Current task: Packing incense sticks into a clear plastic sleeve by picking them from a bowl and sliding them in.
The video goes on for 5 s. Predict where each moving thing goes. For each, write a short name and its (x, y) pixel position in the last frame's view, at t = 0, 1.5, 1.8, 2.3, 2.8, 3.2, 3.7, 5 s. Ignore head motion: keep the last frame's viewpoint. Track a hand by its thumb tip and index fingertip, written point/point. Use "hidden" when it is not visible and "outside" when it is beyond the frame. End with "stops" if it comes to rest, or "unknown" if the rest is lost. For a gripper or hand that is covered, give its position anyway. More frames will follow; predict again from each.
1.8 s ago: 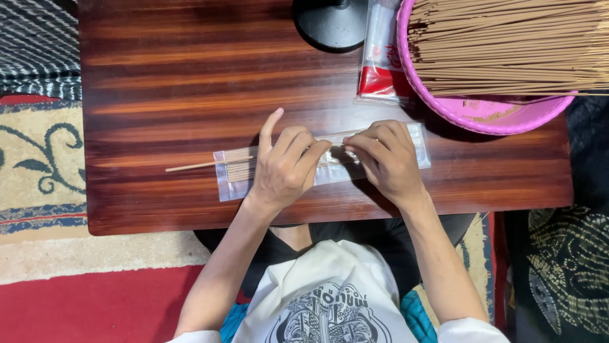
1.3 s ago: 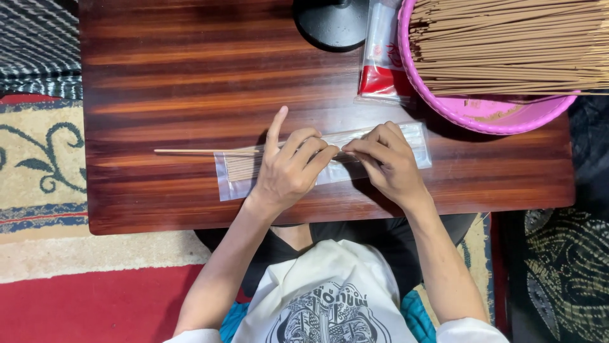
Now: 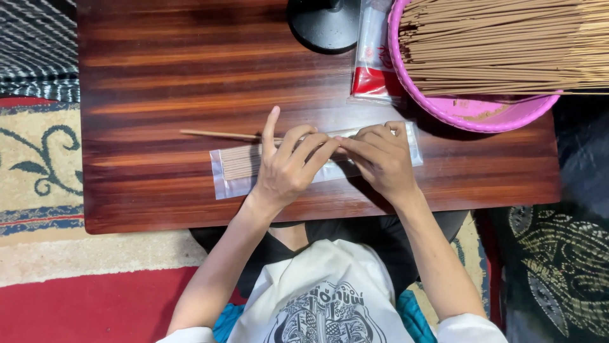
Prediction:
incense stick: (309, 142) (332, 158) (334, 157) (358, 143) (366, 161) (393, 155) (443, 154) (528, 146)
left hand: (329, 141)/(339, 138) (356, 163)/(365, 154) (359, 160)/(368, 150) (369, 151)/(376, 137) (375, 158)/(387, 141) (369, 156)/(379, 136) (389, 162)/(390, 130) (392, 156)/(390, 116)
right hand: (338, 145)/(336, 140) (373, 158)/(366, 160) (374, 156)/(366, 157) (395, 154)/(389, 153) (382, 157)/(380, 153) (409, 150)/(408, 145) (430, 153)/(430, 149) (490, 151)/(487, 137)

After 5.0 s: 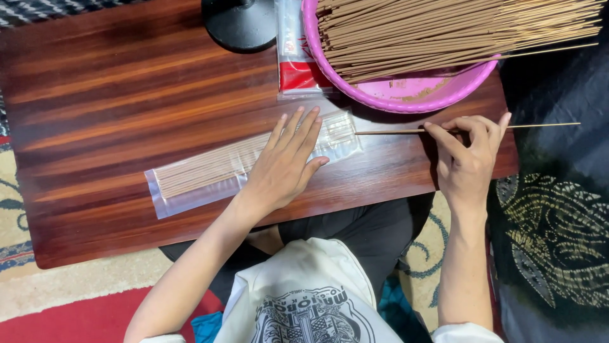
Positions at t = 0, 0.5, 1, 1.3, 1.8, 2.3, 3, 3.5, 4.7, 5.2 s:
incense stick: (468, 129) (464, 130) (402, 140) (376, 145) (353, 148) (336, 152) (286, 168) (264, 173) (243, 173) hidden
left hand: (326, 159)/(318, 117) (326, 159)/(317, 118) (334, 175)/(319, 126) (343, 197)/(342, 171) (340, 196)/(340, 170) (344, 208)/(345, 170) (325, 215)/(323, 179) (327, 213)/(323, 178) (283, 205)/(282, 181) (221, 190)/(220, 186)
right hand: (434, 138)/(426, 125) (431, 138)/(423, 126) (381, 143)/(371, 144) (362, 147)/(354, 143) (356, 147)/(352, 144) (363, 143)/(361, 142) (352, 146)/(348, 144) (352, 144)/(350, 144) (300, 161)/(292, 156) (242, 182)/(239, 182)

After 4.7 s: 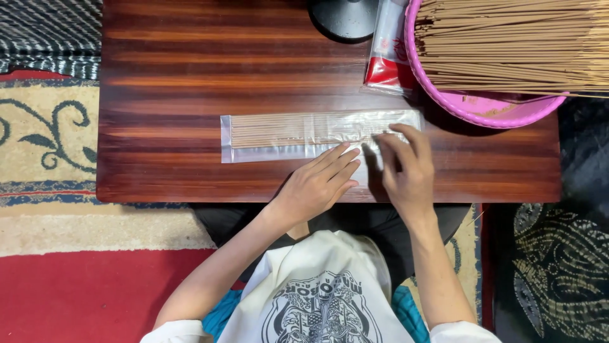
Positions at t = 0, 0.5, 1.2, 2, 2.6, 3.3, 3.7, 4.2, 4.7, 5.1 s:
left hand: (358, 179)/(363, 156) (305, 154)/(301, 151) (299, 153)/(290, 153) (301, 154)/(290, 119) (273, 148)/(239, 112) (264, 149)/(270, 117) (319, 153)/(303, 116) (317, 154)/(299, 116) stops
right hand: (383, 142)/(380, 134) (321, 151)/(322, 149) (315, 158)/(317, 134) (313, 151)/(316, 116) (310, 150)/(313, 116) (312, 149)/(316, 115) (318, 149)/(321, 112) (408, 124)/(416, 98) (395, 123)/(403, 103) (399, 131)/(409, 106)

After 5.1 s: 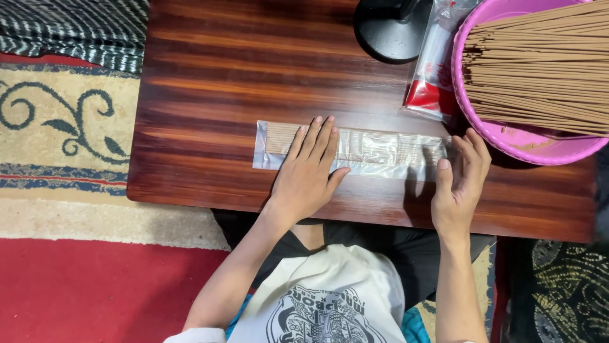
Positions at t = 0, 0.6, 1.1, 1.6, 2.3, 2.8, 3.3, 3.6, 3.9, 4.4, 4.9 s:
left hand: (350, 169)/(335, 128) (350, 168)/(334, 127) (349, 168)/(333, 127) (349, 166)/(333, 127) (338, 158)/(334, 125) (332, 153)/(328, 122) (328, 157)/(337, 159) (326, 158)/(332, 156) (301, 157)/(305, 155) (358, 156)/(347, 122) (356, 158)/(352, 123)
right hand: (442, 157)/(455, 133) (458, 158)/(468, 138) (470, 159)/(476, 142) (474, 164)/(482, 147) (357, 159)/(355, 137) (365, 156)/(365, 133) (365, 156)/(366, 134) (365, 157)/(366, 135) (365, 158)/(366, 136) (365, 160)/(365, 137) (361, 157)/(355, 138)

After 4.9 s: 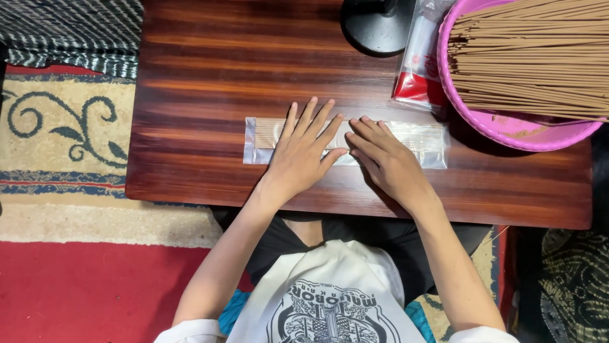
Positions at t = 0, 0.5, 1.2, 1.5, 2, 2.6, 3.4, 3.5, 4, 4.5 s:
clear plastic sleeve of incense sticks: (345, 144) (346, 143) (342, 143) (342, 143) (342, 143) (346, 144) (354, 145) (354, 145) (363, 149) (377, 156)
left hand: (346, 151)/(341, 117) (345, 152)/(339, 115) (269, 150)/(237, 102) (252, 149)/(235, 101) (344, 150)/(341, 118) (344, 151)/(340, 121) (345, 153)/(344, 122) (345, 151)/(344, 121) (368, 157)/(378, 133) (400, 174)/(412, 144)
right hand: (351, 151)/(343, 131) (373, 152)/(366, 133) (371, 155)/(365, 133) (371, 152)/(364, 133) (370, 152)/(365, 130) (353, 154)/(352, 124) (431, 156)/(427, 134) (435, 153)/(432, 131) (443, 151)/(443, 132) (450, 150)/(448, 137)

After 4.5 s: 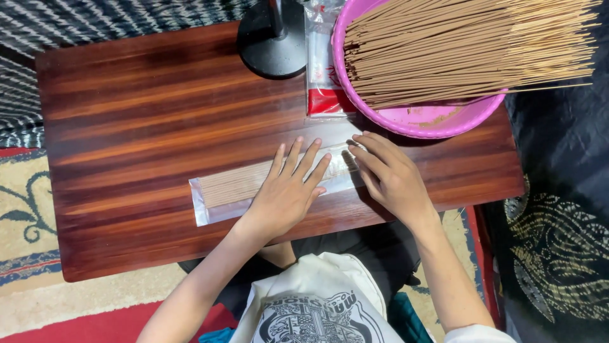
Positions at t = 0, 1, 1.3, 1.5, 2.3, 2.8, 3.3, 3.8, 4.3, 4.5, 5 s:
incense stick: hidden hidden hidden hidden (401, 113) (374, 171) (442, 171) (459, 166) (479, 158) (481, 158) (476, 159)
left hand: (324, 189)/(328, 155) (361, 101)/(358, 95) (361, 56)/(369, 47) (356, 57)/(367, 48) (332, 122)/(333, 117) (310, 183)/(300, 154) (328, 187)/(315, 155) (370, 186)/(353, 146) (377, 181)/(363, 138) stops
right hand: (356, 158)/(348, 147) (414, 100)/(410, 85) (424, 40)/(418, 29) (423, 37)/(417, 27) (377, 119)/(379, 104) (351, 171)/(345, 171) (398, 166)/(395, 167) (414, 161)/(413, 161) (424, 152)/(424, 152) stops

